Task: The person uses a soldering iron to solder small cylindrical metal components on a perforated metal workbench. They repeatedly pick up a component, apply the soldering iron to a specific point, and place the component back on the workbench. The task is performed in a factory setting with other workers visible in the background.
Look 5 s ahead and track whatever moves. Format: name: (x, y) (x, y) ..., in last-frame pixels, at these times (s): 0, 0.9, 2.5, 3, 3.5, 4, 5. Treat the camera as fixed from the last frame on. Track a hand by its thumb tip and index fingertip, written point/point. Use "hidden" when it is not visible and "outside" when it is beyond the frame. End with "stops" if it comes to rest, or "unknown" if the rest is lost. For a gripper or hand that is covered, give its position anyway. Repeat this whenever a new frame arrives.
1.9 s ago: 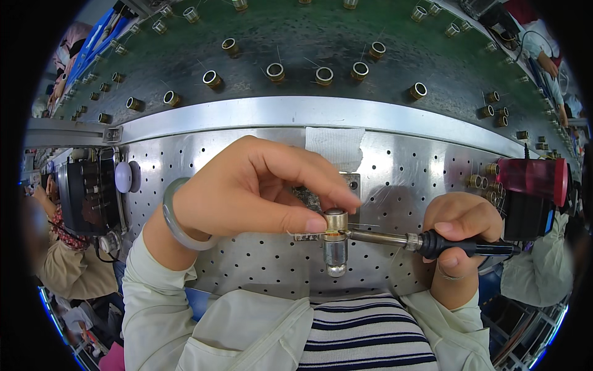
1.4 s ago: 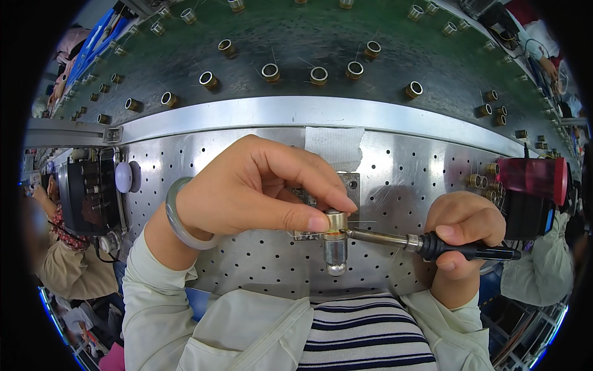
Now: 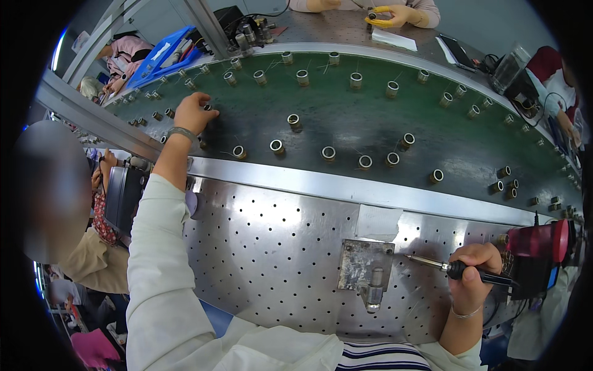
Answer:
black-handled soldering iron: (458, 270) (457, 283) (442, 295) (445, 293) (447, 289) (443, 292) (442, 292)
small cylindrical metal component: (328, 154) (375, 278) stops
left hand: (214, 109)/(208, 96) (371, 277)/(388, 260) (366, 279)/(386, 263) (367, 282)/(388, 261) (367, 278)/(387, 258) (368, 283)/(376, 273) (365, 280)/(386, 261)
right hand: (466, 272)/(467, 259) (461, 289)/(466, 273) (436, 308)/(449, 285) (443, 302)/(454, 284) (451, 298)/(457, 279) (440, 303)/(450, 281) (440, 301)/(450, 282)

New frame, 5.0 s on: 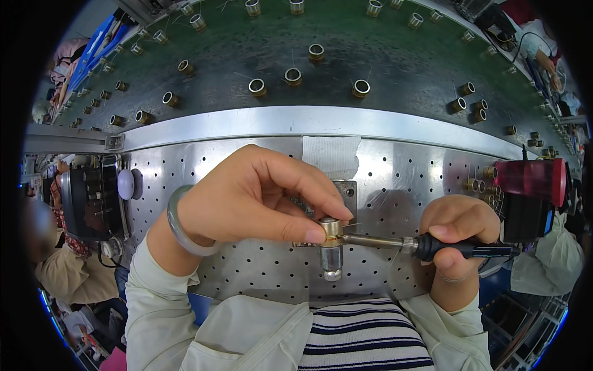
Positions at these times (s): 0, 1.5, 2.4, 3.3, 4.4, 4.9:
black-handled soldering iron: (427, 247) (446, 230) (448, 229) (429, 244) (429, 247) (442, 237)
small cylindrical metal component: (293, 77) (299, 87) (333, 208) (342, 237) (338, 232) (332, 233)
left hand: (314, 241)/(339, 209) (284, 126)/(296, 105) (316, 193)/(332, 192) (324, 243)/(334, 226) (318, 242)/(344, 212) (311, 234)/(337, 202)
right hand: (426, 260)/(437, 232) (452, 238)/(457, 215) (457, 239)/(462, 215) (431, 258)/(441, 229) (428, 266)/(438, 233) (451, 246)/(455, 220)

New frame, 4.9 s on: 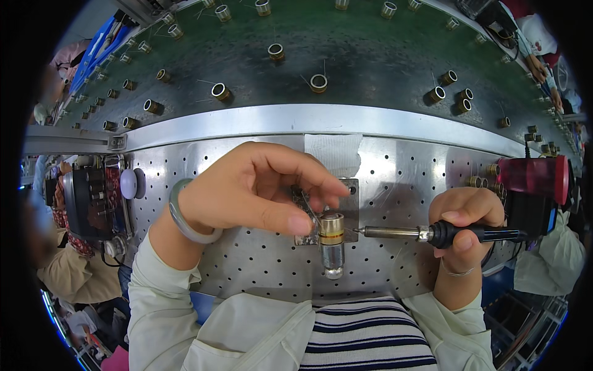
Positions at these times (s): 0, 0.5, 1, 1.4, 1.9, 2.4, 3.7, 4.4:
black-handled soldering iron: (442, 234) (430, 241) (429, 242) (426, 244) (437, 233) (439, 217) (446, 227) (430, 244)
small cylindrical metal component: (331, 228) (334, 231) (334, 227) (330, 228) (324, 229) (134, 66) hidden hidden
small cylindrical metal component: (276, 52) (276, 52) (276, 52) (276, 52) (276, 52) (276, 52) (329, 169) (337, 227)
left hand: (312, 230)/(337, 199) (323, 239)/(338, 213) (318, 245)/(322, 229) (315, 234)/(342, 207) (309, 240)/(335, 205) (141, 69)/(136, 61) (309, 190)/(323, 164) (317, 236)/(331, 211)
right hand: (451, 243)/(455, 217) (434, 252)/(442, 225) (427, 258)/(440, 225) (423, 262)/(437, 228) (447, 245)/(452, 218) (455, 220)/(453, 200) (452, 234)/(455, 212) (429, 255)/(440, 228)

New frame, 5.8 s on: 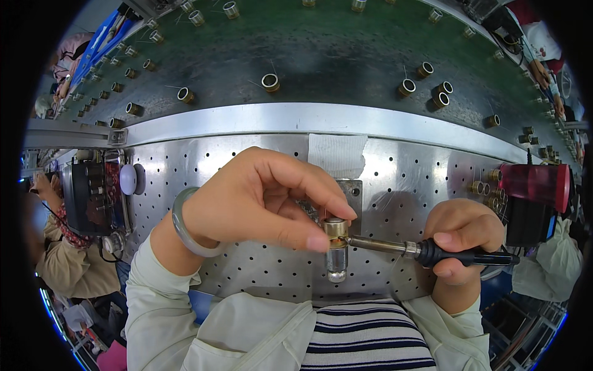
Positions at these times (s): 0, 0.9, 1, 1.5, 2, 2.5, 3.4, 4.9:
black-handled soldering iron: (430, 252) (432, 247) (432, 246) (431, 249) (432, 249) (428, 253) (446, 230) (434, 246)
small cylindrical metal component: (336, 231) (337, 234) (340, 235) (336, 230) (339, 229) (333, 232) (145, 55) hidden
small cylindrical metal component: (424, 70) (424, 70) (424, 70) (424, 70) (424, 70) (424, 70) (424, 70) (339, 233)
left hand: (320, 240)/(345, 211) (329, 245)/(339, 215) (328, 247)/(336, 223) (321, 249)/(323, 231) (320, 251)/(324, 232) (313, 237)/(340, 212) (158, 57)/(153, 49) (326, 238)/(354, 210)
right hand: (424, 277)/(439, 241) (436, 263)/(445, 229) (435, 263)/(445, 230) (429, 269)/(441, 232) (430, 266)/(443, 230) (426, 274)/(439, 239) (460, 235)/(458, 214) (438, 254)/(447, 231)

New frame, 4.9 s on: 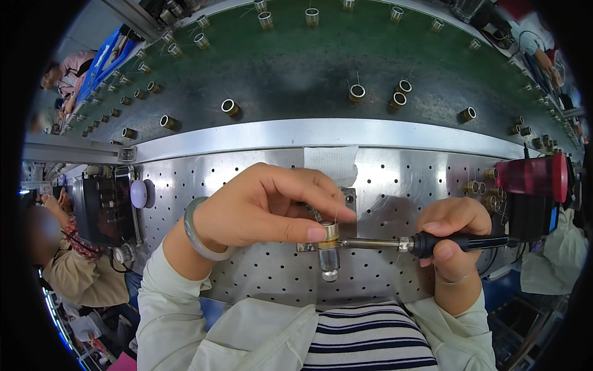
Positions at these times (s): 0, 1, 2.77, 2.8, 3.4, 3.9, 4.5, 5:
left hand: (320, 241)/(346, 215) (317, 239)/(337, 216) (315, 247)/(316, 232) (315, 247)/(315, 232) (314, 239)/(336, 215) stops
right hand: (428, 252)/(436, 229) (419, 260)/(429, 232) (423, 262)/(431, 231) (422, 262)/(431, 230) (420, 260)/(428, 230) (427, 260)/(435, 229) (418, 265)/(427, 231) (433, 255)/(440, 226)

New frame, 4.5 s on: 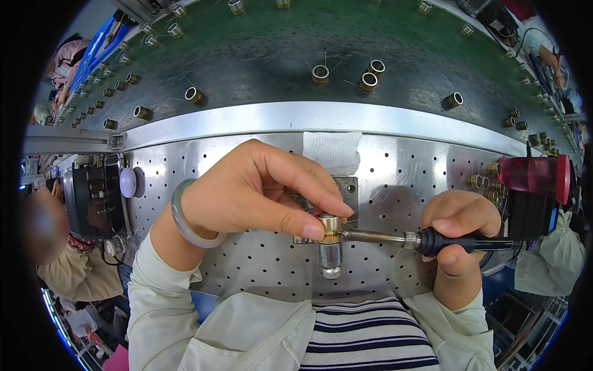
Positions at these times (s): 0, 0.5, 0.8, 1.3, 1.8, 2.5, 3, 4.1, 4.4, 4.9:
black-handled soldering iron: (430, 241) (440, 238) (452, 227) (446, 219) (453, 219) (433, 241) stops
small cylindrical metal component: (330, 228) (330, 227) (291, 116) hidden hidden hidden hidden hidden hidden hidden
small cylindrical metal component: (368, 82) (368, 82) (368, 82) (368, 82) (365, 68) (337, 227) (338, 229) (339, 222) stops
left hand: (312, 240)/(338, 206) (316, 237)/(340, 208) (278, 125)/(292, 97) (216, 48)/(211, 21) (355, 88)/(349, 67) (321, 233)/(345, 206) (324, 241)/(333, 217) (321, 243)/(325, 223) (320, 244)/(323, 225) (319, 236)/(345, 205)
right hand: (427, 261)/(438, 225) (444, 250)/(451, 220) (470, 236)/(467, 211) (453, 225)/(456, 205) (459, 224)/(463, 205) (438, 251)/(445, 225) (433, 255)/(443, 225) (431, 257)/(443, 225) stops

